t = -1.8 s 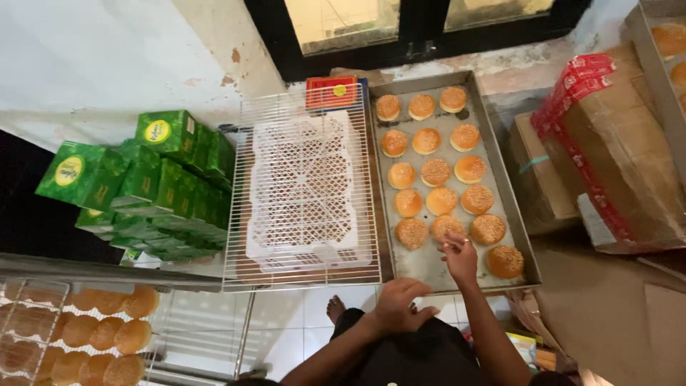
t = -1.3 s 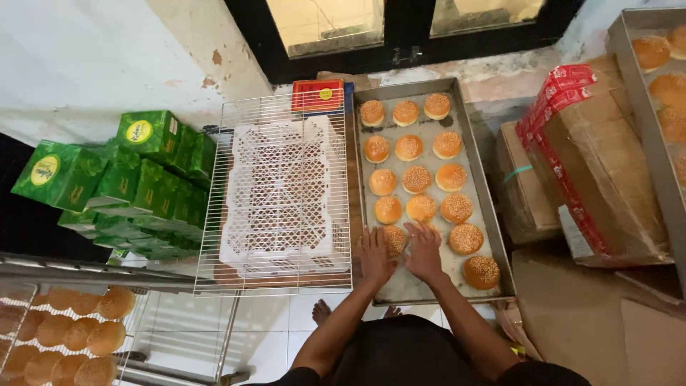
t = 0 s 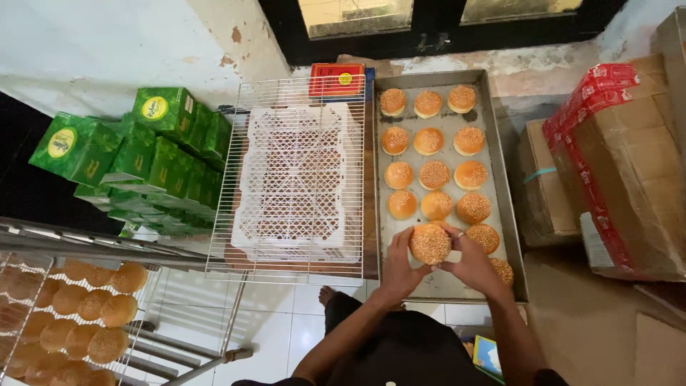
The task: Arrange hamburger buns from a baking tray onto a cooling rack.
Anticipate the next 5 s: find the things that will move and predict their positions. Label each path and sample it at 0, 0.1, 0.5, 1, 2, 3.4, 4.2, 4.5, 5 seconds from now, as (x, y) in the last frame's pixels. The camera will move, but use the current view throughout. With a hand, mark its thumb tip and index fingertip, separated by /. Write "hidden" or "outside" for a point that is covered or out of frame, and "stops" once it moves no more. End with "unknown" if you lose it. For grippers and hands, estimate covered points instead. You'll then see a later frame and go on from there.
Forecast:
sesame hamburger bun: (430, 243) (425, 236) (367, 162) (355, 80) (352, 76) (347, 81) stops
sesame hamburger bun: (436, 232) (436, 232) (436, 232) hidden hidden (439, 234) (439, 232) (430, 220) (356, 183)
left hand: (436, 269)/(414, 226) (431, 262)/(403, 222) (366, 182)/(342, 146) (350, 97)/(336, 63) (349, 89)/(330, 56) (425, 252)/(423, 230) (443, 255)/(425, 222) (427, 244)/(411, 212) (354, 201)/(334, 178)
right hand: (436, 270)/(439, 222) (433, 265)/(436, 215) (368, 186)/(381, 141) (341, 91)/(360, 60) (344, 84)/(362, 56) (449, 251)/(461, 231) (439, 250)/(460, 222) (422, 245)/(450, 213) (344, 203)/(366, 168)

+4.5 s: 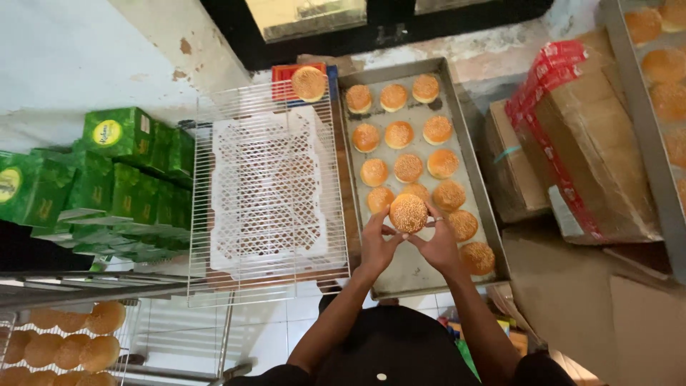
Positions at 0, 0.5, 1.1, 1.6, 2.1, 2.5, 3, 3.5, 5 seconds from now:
sesame hamburger bun: (408, 212) (330, 185) (274, 108) (277, 88) (280, 89) (275, 89) stops
dark sesame hamburger bun: (477, 258) (477, 258) (477, 258) (477, 258) (477, 258) (477, 258) (477, 258) (477, 258) (478, 242)
left hand: (408, 237)/(388, 207) (330, 205)/(306, 183) (263, 120)/(244, 104) (266, 100)/(245, 78) (268, 99)/(246, 79) (263, 101)/(238, 81) (325, 158)/(306, 137) (428, 231)/(415, 203) (469, 268)/(464, 237)
right hand: (402, 239)/(426, 204) (319, 208)/(337, 169) (254, 124)/(274, 96) (264, 107)/(278, 79) (267, 109)/(280, 81) (275, 119)/(288, 91) (324, 163)/(340, 138) (420, 227)/(444, 207) (466, 262)/(502, 236)

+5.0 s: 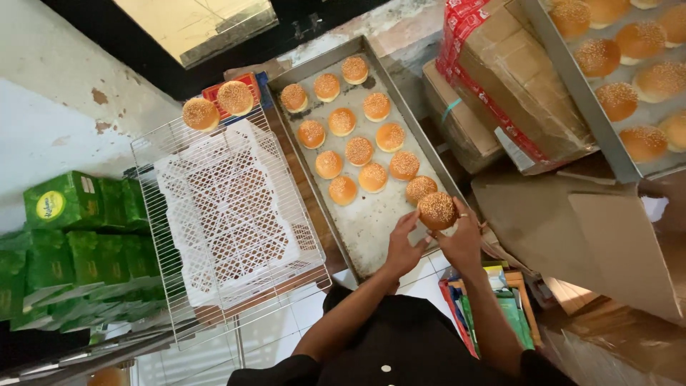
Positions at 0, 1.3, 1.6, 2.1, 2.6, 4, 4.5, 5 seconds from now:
dark sesame hamburger bun: (436, 210) (176, 179) (154, 141) (159, 129) (150, 137) stops
sesame hamburger bun: (420, 190) (420, 190) (420, 190) (420, 190) (420, 190) (406, 200) (407, 200) (387, 191)
left hand: (433, 239)/(420, 210) (166, 197)/(132, 189) (140, 156)/(109, 147) (144, 141)/(117, 132) (142, 145)/(112, 138) (398, 203)/(383, 190) (404, 209)/(390, 197) (381, 214)/(363, 189)
right hand: (428, 234)/(454, 199) (165, 195)/(163, 169) (148, 159)/(146, 132) (154, 151)/(153, 121) (167, 164)/(168, 137) (398, 205)/(411, 186) (393, 212)/(415, 185) (376, 213)/(397, 177)

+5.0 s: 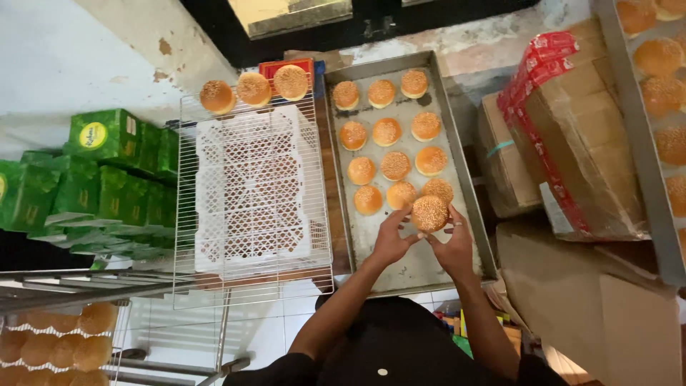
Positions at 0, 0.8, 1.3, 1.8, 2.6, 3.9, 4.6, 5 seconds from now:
sesame hamburger bun: (429, 213) (264, 177) (182, 128) (177, 106) stops
left hand: (423, 238)/(411, 207) (250, 195)/(224, 177) (161, 142)/(139, 133) (157, 117)/(143, 106) (138, 124)/(118, 113) (408, 212)/(400, 197) (432, 214)/(426, 202) (435, 214)/(419, 197)
right hand: (419, 236)/(450, 205) (245, 197)/(258, 159) (162, 146)/(168, 115) (155, 133)/(156, 100) (171, 144)/(176, 112) (414, 204)/(432, 183) (426, 213)/(443, 185) (428, 215)/(453, 187)

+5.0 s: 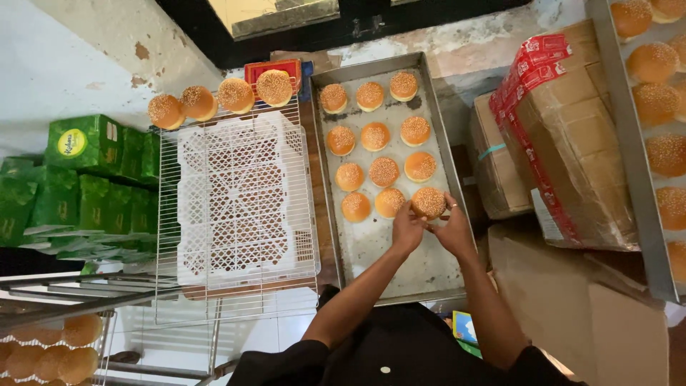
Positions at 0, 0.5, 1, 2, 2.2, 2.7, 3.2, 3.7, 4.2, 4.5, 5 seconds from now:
sesame hamburger bun: (428, 203) (377, 190) (289, 166) (276, 118) (274, 117) (267, 124) stops
half-seeded hamburger bun: (389, 202) (389, 202) (389, 202) (389, 202) (389, 202) (389, 202) (389, 202) (389, 202) (382, 209) (384, 213) (370, 207)
left hand: (427, 221)/(411, 202) (371, 213)/(350, 190) (273, 190)/(249, 171) (263, 131)/(247, 117) (263, 131)/(247, 117) (256, 146)/(237, 133) (330, 201)/(316, 183) (376, 217)/(364, 205) (377, 227)/(365, 212) (378, 230)/(368, 213) (363, 230)/(345, 209)
right hand: (419, 223)/(445, 194) (367, 217)/(392, 180) (274, 196)/(289, 155) (251, 136)/(266, 105) (250, 135)/(264, 104) (268, 152)/(286, 119) (335, 190)/(358, 162) (377, 218)/(399, 193) (375, 228)/(390, 198) (378, 233)/(393, 203) (354, 234)/(381, 199)

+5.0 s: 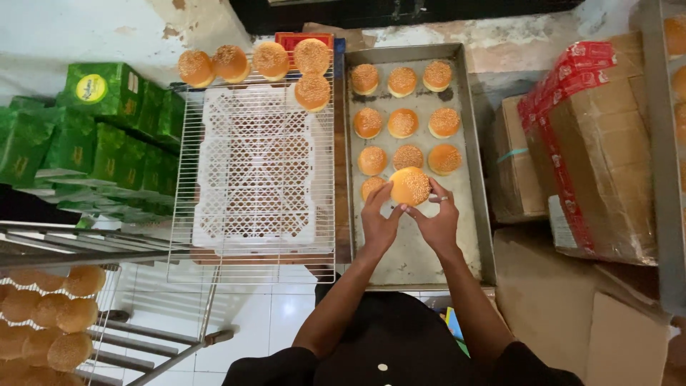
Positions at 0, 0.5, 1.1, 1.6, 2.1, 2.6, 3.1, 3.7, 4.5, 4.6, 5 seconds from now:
half-seeded hamburger bun: (409, 187) (301, 157) (260, 103) (270, 94) stops
left hand: (408, 206)/(393, 183) (295, 175)/(273, 156) (247, 116)/(234, 101) (256, 106)/(243, 89) (252, 105)/(237, 88) (273, 126)/(255, 108) (350, 163)/(332, 143) (382, 188)/(366, 180) (374, 195)/(357, 190) (375, 196)/(357, 190) (386, 201)/(368, 192)
right hand: (399, 209)/(430, 177) (292, 182)/(309, 143) (234, 118)/(255, 88) (245, 110)/(266, 81) (249, 114)/(266, 83) (283, 131)/(300, 105) (358, 159)/(379, 135) (381, 191)/(393, 168) (377, 207)/(381, 175) (377, 206)/(383, 176) (383, 213)/(391, 183)

